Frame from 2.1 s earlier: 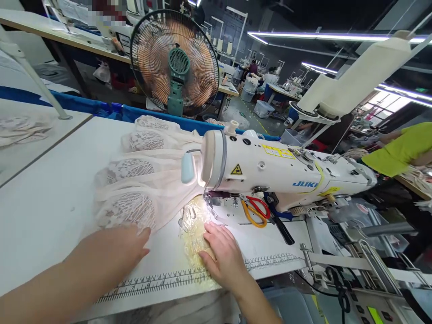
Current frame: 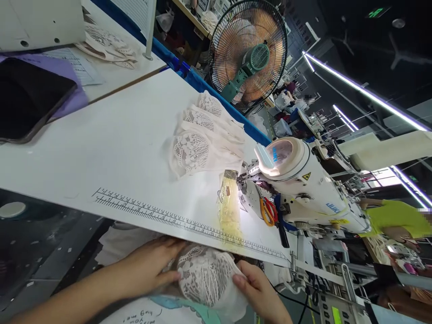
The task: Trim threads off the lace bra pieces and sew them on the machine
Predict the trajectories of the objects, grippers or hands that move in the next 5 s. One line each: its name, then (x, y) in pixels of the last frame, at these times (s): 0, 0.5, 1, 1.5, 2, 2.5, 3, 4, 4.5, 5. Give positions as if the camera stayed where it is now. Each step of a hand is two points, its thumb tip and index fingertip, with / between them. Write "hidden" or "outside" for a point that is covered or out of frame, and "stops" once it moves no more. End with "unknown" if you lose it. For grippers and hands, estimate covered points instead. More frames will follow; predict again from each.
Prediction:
pale pink lace bra piece: (206, 277) (194, 242) (196, 176) (193, 165) (197, 163) (199, 161) (196, 161) (198, 163) (199, 161) (203, 161)
right hand: (233, 275)/(233, 287) (257, 238)/(250, 243) (232, 191)/(228, 190) (237, 211)/(233, 206) (240, 219)/(236, 208) stops

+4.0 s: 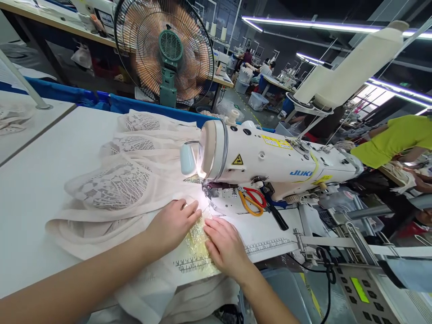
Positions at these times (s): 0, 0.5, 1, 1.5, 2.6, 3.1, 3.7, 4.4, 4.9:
pale pink lace bra piece: (128, 207) (130, 204) (135, 200) (132, 199) (138, 245) (152, 229) (133, 250) (130, 202) (135, 197)
left hand: (188, 218)/(197, 217) (190, 210)/(195, 211) unknown
right hand: (209, 242)/(201, 230) (209, 242)/(201, 231) (208, 242)/(201, 231) (181, 286)/(171, 272) (213, 244)/(221, 254) unknown

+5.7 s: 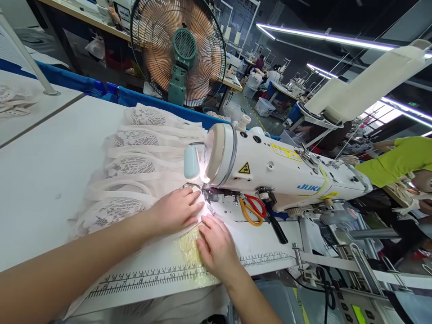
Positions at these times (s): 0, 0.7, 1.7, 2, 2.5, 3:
pale pink lace bra piece: (135, 193) (137, 191) (140, 188) (140, 185) (136, 188) (138, 185)
left hand: (197, 218)/(199, 208) (198, 217)/(197, 204) (199, 214)/(199, 201) (198, 209)/(199, 199) (193, 221)/(204, 218) (189, 209)/(202, 210)
right hand: (201, 240)/(196, 231) (204, 238)/(198, 230) (207, 235)/(200, 230) stops

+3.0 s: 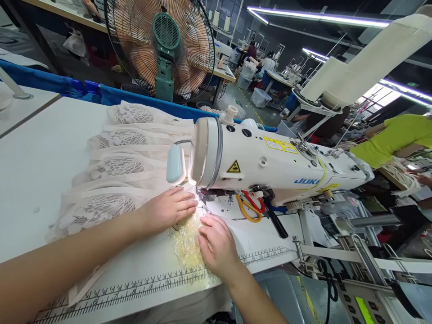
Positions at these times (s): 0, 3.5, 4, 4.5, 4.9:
pale pink lace bra piece: (123, 192) (136, 192) (125, 186) (117, 180) (131, 168)
left hand: (183, 212)/(197, 212) (173, 209)/(170, 205) (164, 204)/(163, 199) (152, 218)/(163, 201) (153, 212)/(163, 194)

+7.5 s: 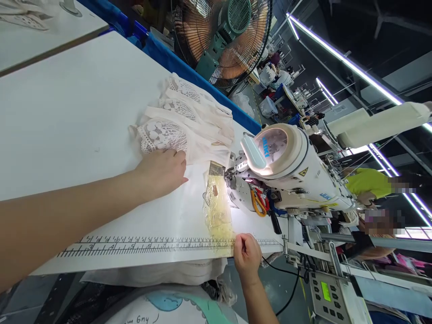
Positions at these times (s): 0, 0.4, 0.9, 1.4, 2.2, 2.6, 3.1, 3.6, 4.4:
pale pink lace bra piece: hidden hidden outside (215, 293) outside (205, 222) (196, 206) (206, 197) (211, 191)
left hand: (183, 178)/(176, 169) (178, 174)/(178, 164) (182, 322)/(190, 311) (181, 295)/(185, 269) (266, 316)/(228, 236) (113, 191)/(112, 168) (226, 210)/(226, 201) (226, 194)/(223, 186) (219, 196)/(219, 197)
right hand: (239, 238)/(235, 245) (240, 242)/(234, 244) (203, 264)/(205, 251) (219, 255)/(218, 247) (277, 323)/(241, 282) (230, 204)/(229, 209) (228, 209)/(224, 210) (235, 222)/(228, 217) (232, 222)/(224, 213)

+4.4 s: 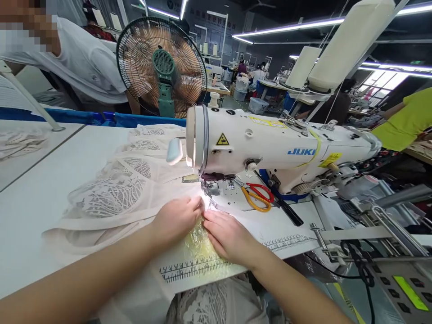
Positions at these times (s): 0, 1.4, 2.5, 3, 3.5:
pale pink lace bra piece: (121, 212) (134, 206) (123, 202) (115, 194) hidden
right hand: (209, 235)/(199, 228) (213, 233)/(205, 232) (213, 235)/(203, 233) (211, 236)/(201, 233) (212, 237)/(202, 238)

